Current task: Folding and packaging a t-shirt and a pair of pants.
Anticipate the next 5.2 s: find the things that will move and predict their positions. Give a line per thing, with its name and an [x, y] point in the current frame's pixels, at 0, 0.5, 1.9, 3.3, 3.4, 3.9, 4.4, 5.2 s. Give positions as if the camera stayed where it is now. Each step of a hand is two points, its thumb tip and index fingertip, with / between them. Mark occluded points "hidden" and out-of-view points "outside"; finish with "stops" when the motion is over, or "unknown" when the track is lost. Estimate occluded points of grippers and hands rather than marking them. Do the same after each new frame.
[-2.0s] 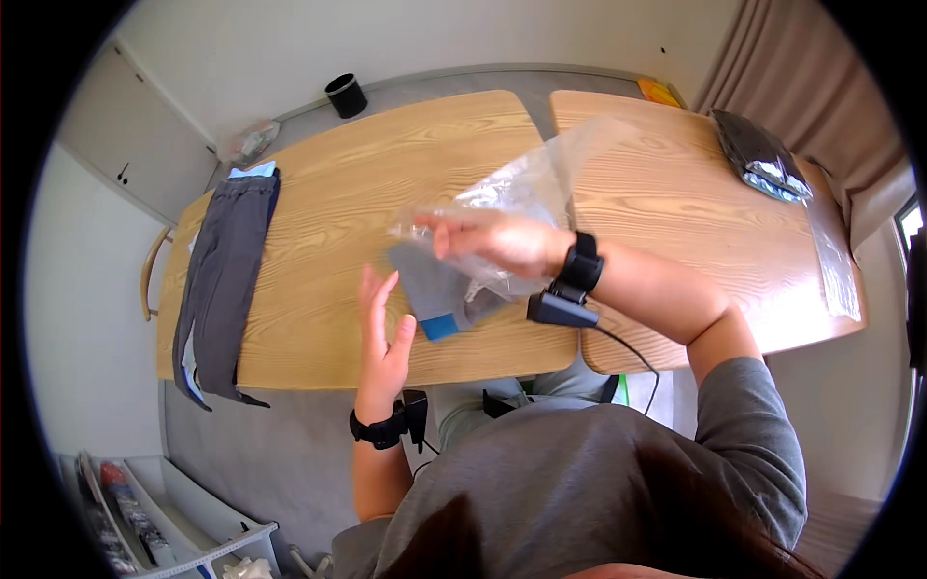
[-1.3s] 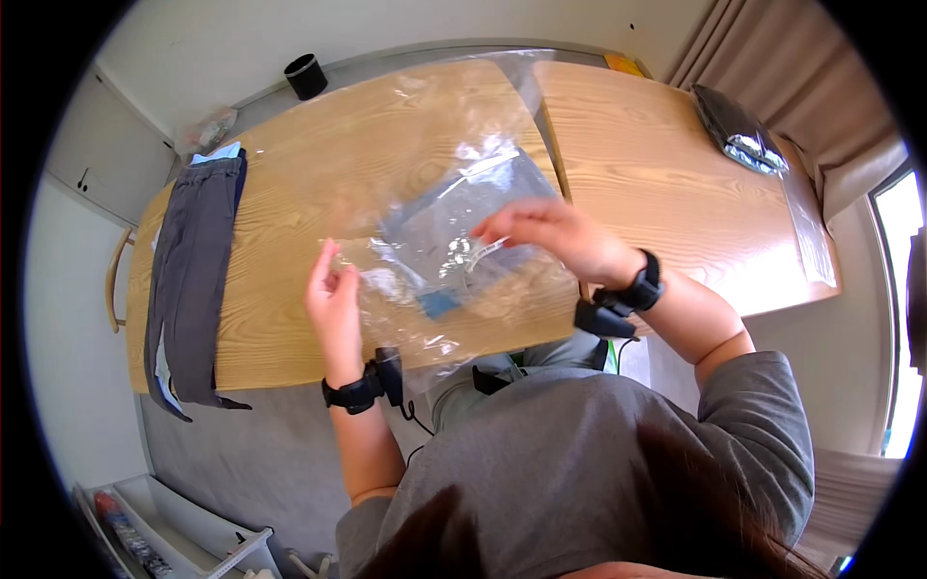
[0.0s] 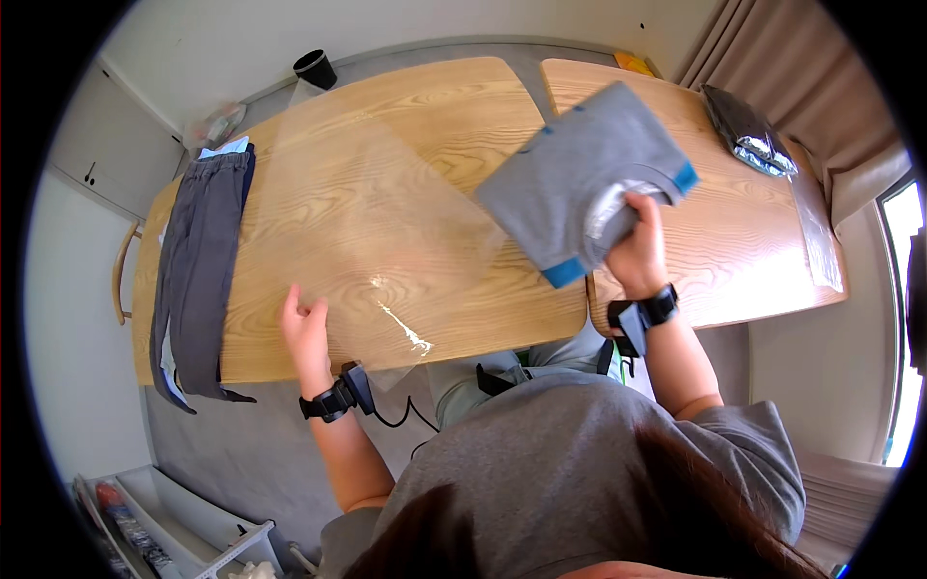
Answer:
clear plastic bag: [369, 232] [406, 223] [423, 201] [404, 189] [404, 187] [427, 234] [412, 220] [432, 242]
folded gray t-shirt with blue trim: [585, 181] [691, 235] [540, 300] [477, 238] [474, 237] [398, 189] [390, 163] [387, 180]
left hand: [324, 301]/[298, 287] [447, 260]/[430, 209] [414, 290]/[418, 240] [541, 306]/[508, 281] [540, 305]/[505, 282] [515, 365]/[498, 324] [507, 374]/[501, 336] [355, 292]/[362, 309]
right hand: [630, 195]/[621, 189] [732, 264]/[715, 242] [579, 279]/[558, 274] [507, 235]/[486, 233] [501, 236]/[479, 235] [415, 191]/[397, 197] [409, 169]/[394, 175] [512, 191]/[519, 201]

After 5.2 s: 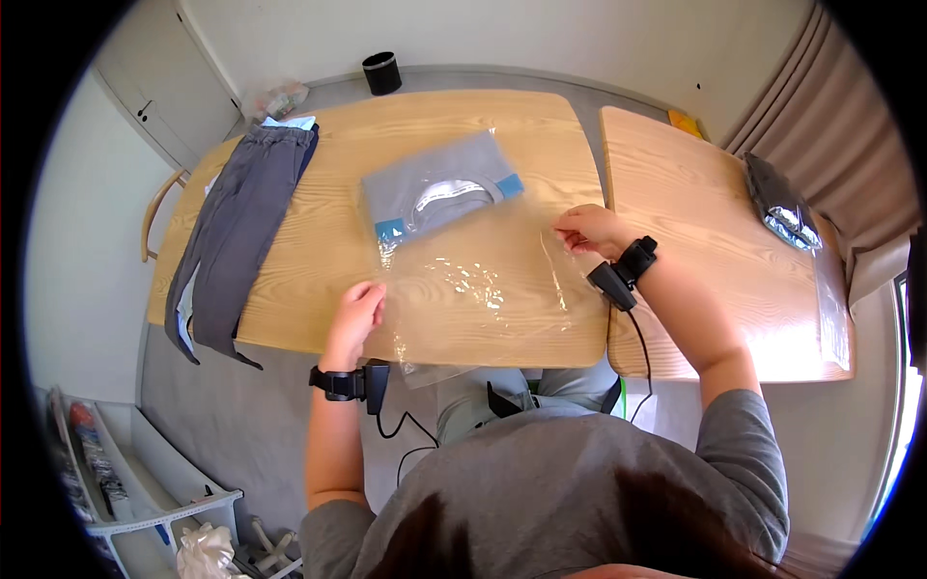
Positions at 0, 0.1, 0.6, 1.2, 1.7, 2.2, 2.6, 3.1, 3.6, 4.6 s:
clear plastic bag: [471, 253] [471, 280] [473, 292] [471, 219] [491, 203] [489, 274] [491, 273] [492, 279] [489, 270] [489, 270]
folded gray t-shirt with blue trim: [440, 187] [445, 208] [451, 224] [479, 277] [497, 219] [500, 276] [501, 275] [496, 280] [495, 272] [495, 272]
left hand: [388, 283]/[391, 302] [372, 312]/[375, 329] [388, 319]/[407, 290] [315, 176]/[349, 194] [371, 243]/[399, 259] [401, 305]/[421, 325] [397, 303]/[410, 330] [400, 299]/[407, 331] [485, 304]/[488, 245] [493, 325]/[495, 265]
right hand: [553, 221]/[558, 232] [570, 252]/[577, 261] [571, 278]/[537, 249] [611, 141]/[585, 144] [628, 196]/[605, 219] [615, 272]/[604, 287] [603, 267]/[598, 284] [515, 305]/[509, 273] [510, 290]/[497, 252] unknown

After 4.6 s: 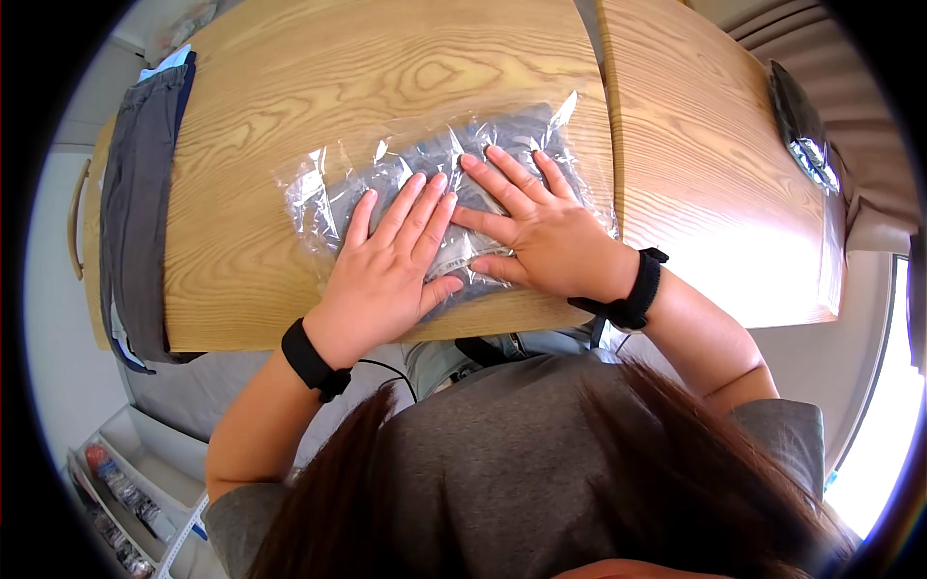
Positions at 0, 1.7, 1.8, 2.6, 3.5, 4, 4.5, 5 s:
clear plastic bag: [442, 195] [442, 195] [442, 195] [454, 195] [386, 151] [452, 212] [444, 224] [440, 227]
folded gray t-shirt with blue trim: [452, 200] [452, 200] [452, 200] [460, 201] [387, 154] [454, 212] [444, 217] [440, 220]
left hand: [454, 282]/[447, 199] [431, 273]/[424, 195] [431, 270]/[425, 192] [351, 284]/[345, 250] [294, 245]/[279, 228] [309, 247]/[309, 265] [329, 279]/[331, 284] [297, 258]/[306, 276]

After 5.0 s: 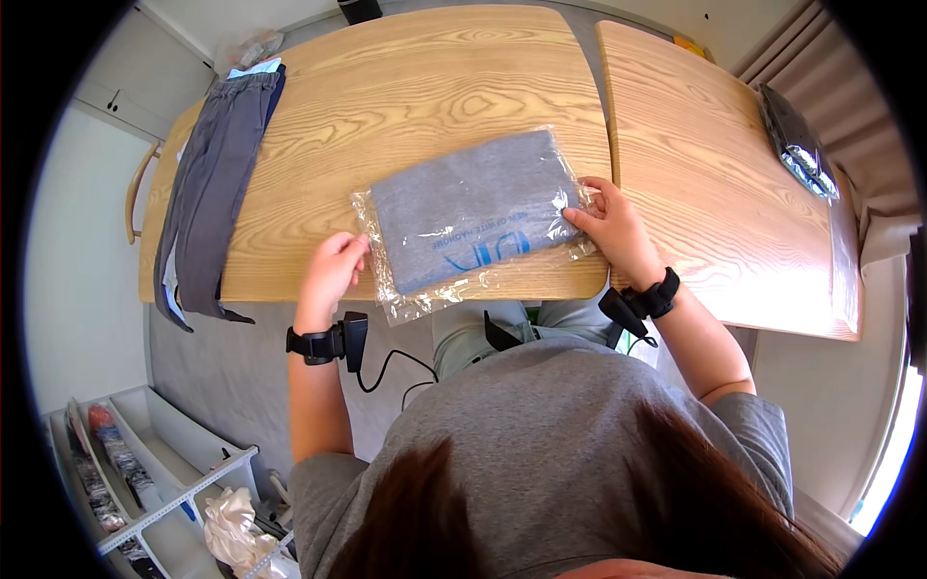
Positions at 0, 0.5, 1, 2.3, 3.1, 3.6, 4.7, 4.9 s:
clear plastic bag: [474, 217] [471, 213] [471, 213] [482, 216] [489, 180] [512, 191] [809, 133] [814, 138]
folded gray t-shirt with blue trim: [474, 210] [470, 207] [470, 207] [481, 208] [490, 177] [514, 185] [809, 133] [814, 138]
left hand: [357, 230]/[361, 249] [474, 245]/[488, 178] [476, 264]/[494, 199] [360, 231]/[359, 230] [399, 203]/[393, 202] [394, 222]/[409, 225] [426, 241]/[415, 243] [431, 235]/[420, 242]
right hand: [565, 213]/[579, 184] [495, 256]/[472, 200] [500, 263]/[476, 218] [565, 236]/[573, 163] [524, 303]/[525, 290] [546, 196]/[534, 194] [816, 157]/[810, 156] [825, 161]/[816, 163]

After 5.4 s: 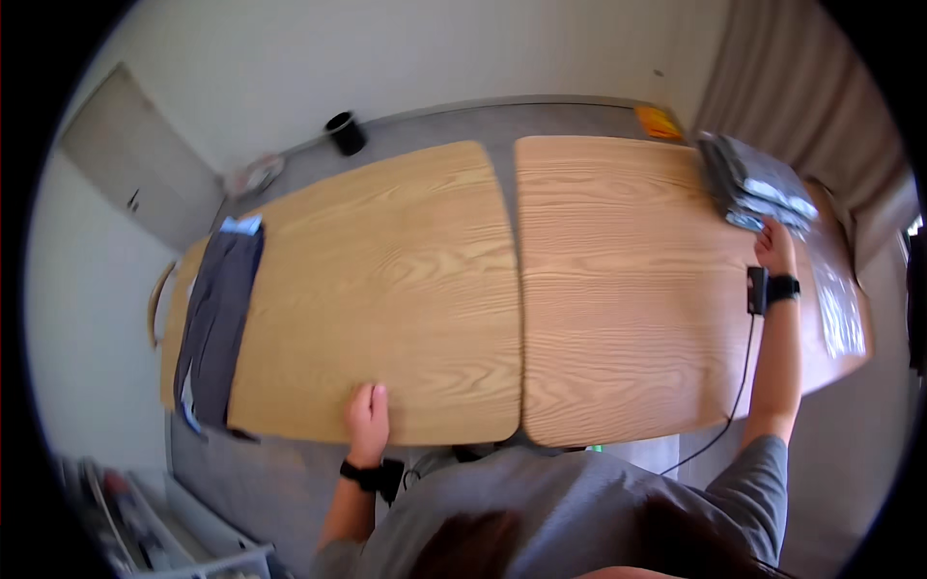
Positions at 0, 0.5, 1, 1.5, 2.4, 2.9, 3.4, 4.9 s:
dark gray pants: [217, 318] [217, 318] [217, 318] [219, 316] [338, 349] [406, 350] [519, 366] [709, 507]
left hand: [380, 386]/[380, 398] [258, 362]/[248, 352] [223, 352]/[218, 346] [224, 361]/[222, 362] [394, 386]/[409, 386] [336, 295]/[313, 276] [398, 283]/[386, 221] [725, 467]/[722, 451]
right hand: [762, 215]/[771, 225] [545, 276]/[576, 285] [528, 297]/[557, 304] [526, 302]/[554, 310] [490, 324]/[476, 345] [481, 364]/[468, 350] [701, 436]/[690, 387] [747, 542]/[753, 537]

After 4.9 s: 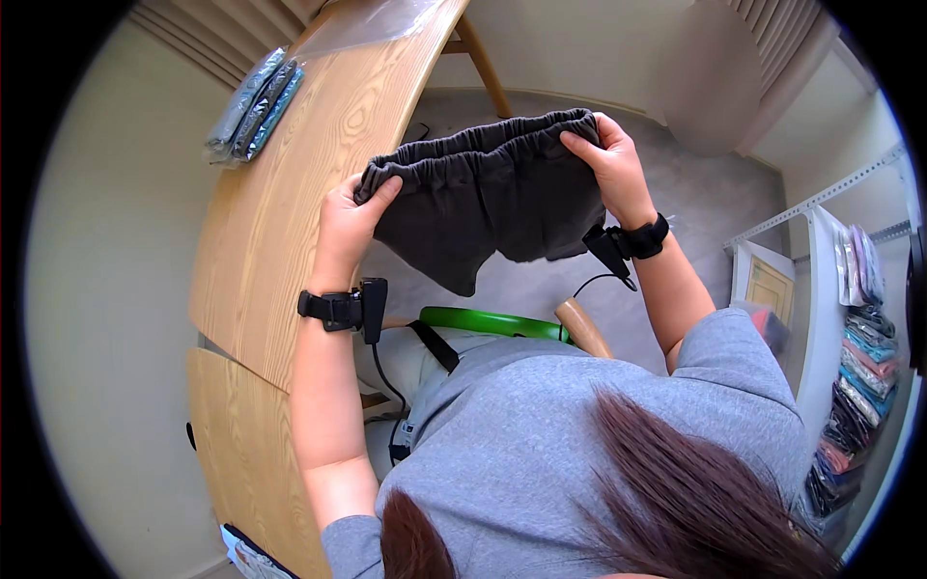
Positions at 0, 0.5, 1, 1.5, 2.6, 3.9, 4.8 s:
dark gray pants: [485, 195] [466, 185] [473, 200] [473, 205] [283, 251] [256, 406] [254, 409]
left hand: [397, 181]/[392, 181] [463, 179]/[447, 184] [466, 171]/[456, 194] [455, 191]/[449, 134] [115, 315]/[104, 284] [307, 437]/[277, 430] [281, 452]/[277, 439]
right hand: [567, 135]/[567, 126] [470, 182]/[477, 158] [469, 187]/[480, 167] [486, 209]/[471, 167] [518, 241]/[517, 231] [301, 188]/[291, 170] [305, 422]/[291, 424]

